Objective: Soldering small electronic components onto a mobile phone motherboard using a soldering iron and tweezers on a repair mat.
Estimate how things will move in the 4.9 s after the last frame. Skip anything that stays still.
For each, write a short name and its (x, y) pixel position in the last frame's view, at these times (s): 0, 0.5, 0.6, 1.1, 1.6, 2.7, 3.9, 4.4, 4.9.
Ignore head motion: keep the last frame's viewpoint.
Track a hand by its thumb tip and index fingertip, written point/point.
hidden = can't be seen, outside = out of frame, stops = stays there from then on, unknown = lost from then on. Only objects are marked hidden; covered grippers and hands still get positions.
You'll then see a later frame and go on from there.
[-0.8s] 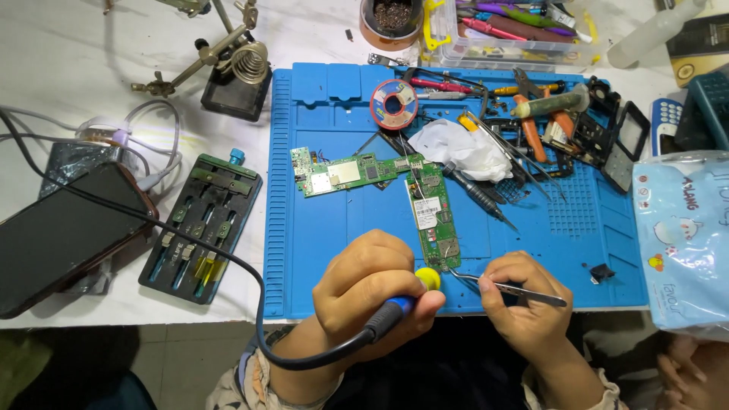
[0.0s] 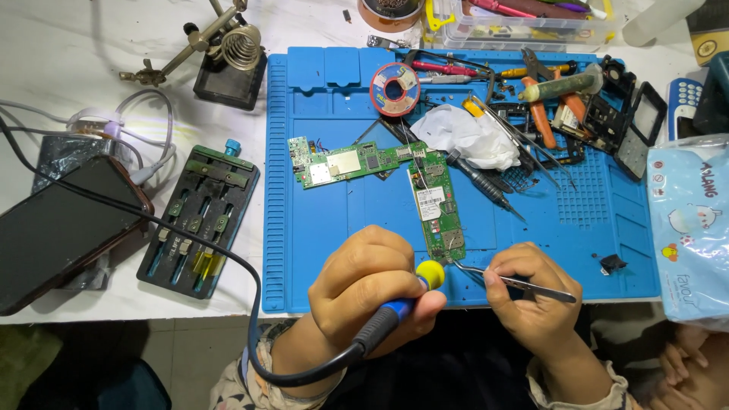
blue and yellow soldering iron: (401, 305) (405, 304) (405, 304) (407, 303) (407, 306) (411, 305) (415, 303) (389, 281) (394, 276)
left hand: (440, 297)/(423, 287) (445, 298)/(428, 287) (445, 299)/(428, 288) (450, 297)/(429, 288) (448, 301)/(431, 288) (451, 302)/(431, 289) (458, 303)/(437, 289) (423, 287)/(406, 266) (425, 276)/(407, 264)

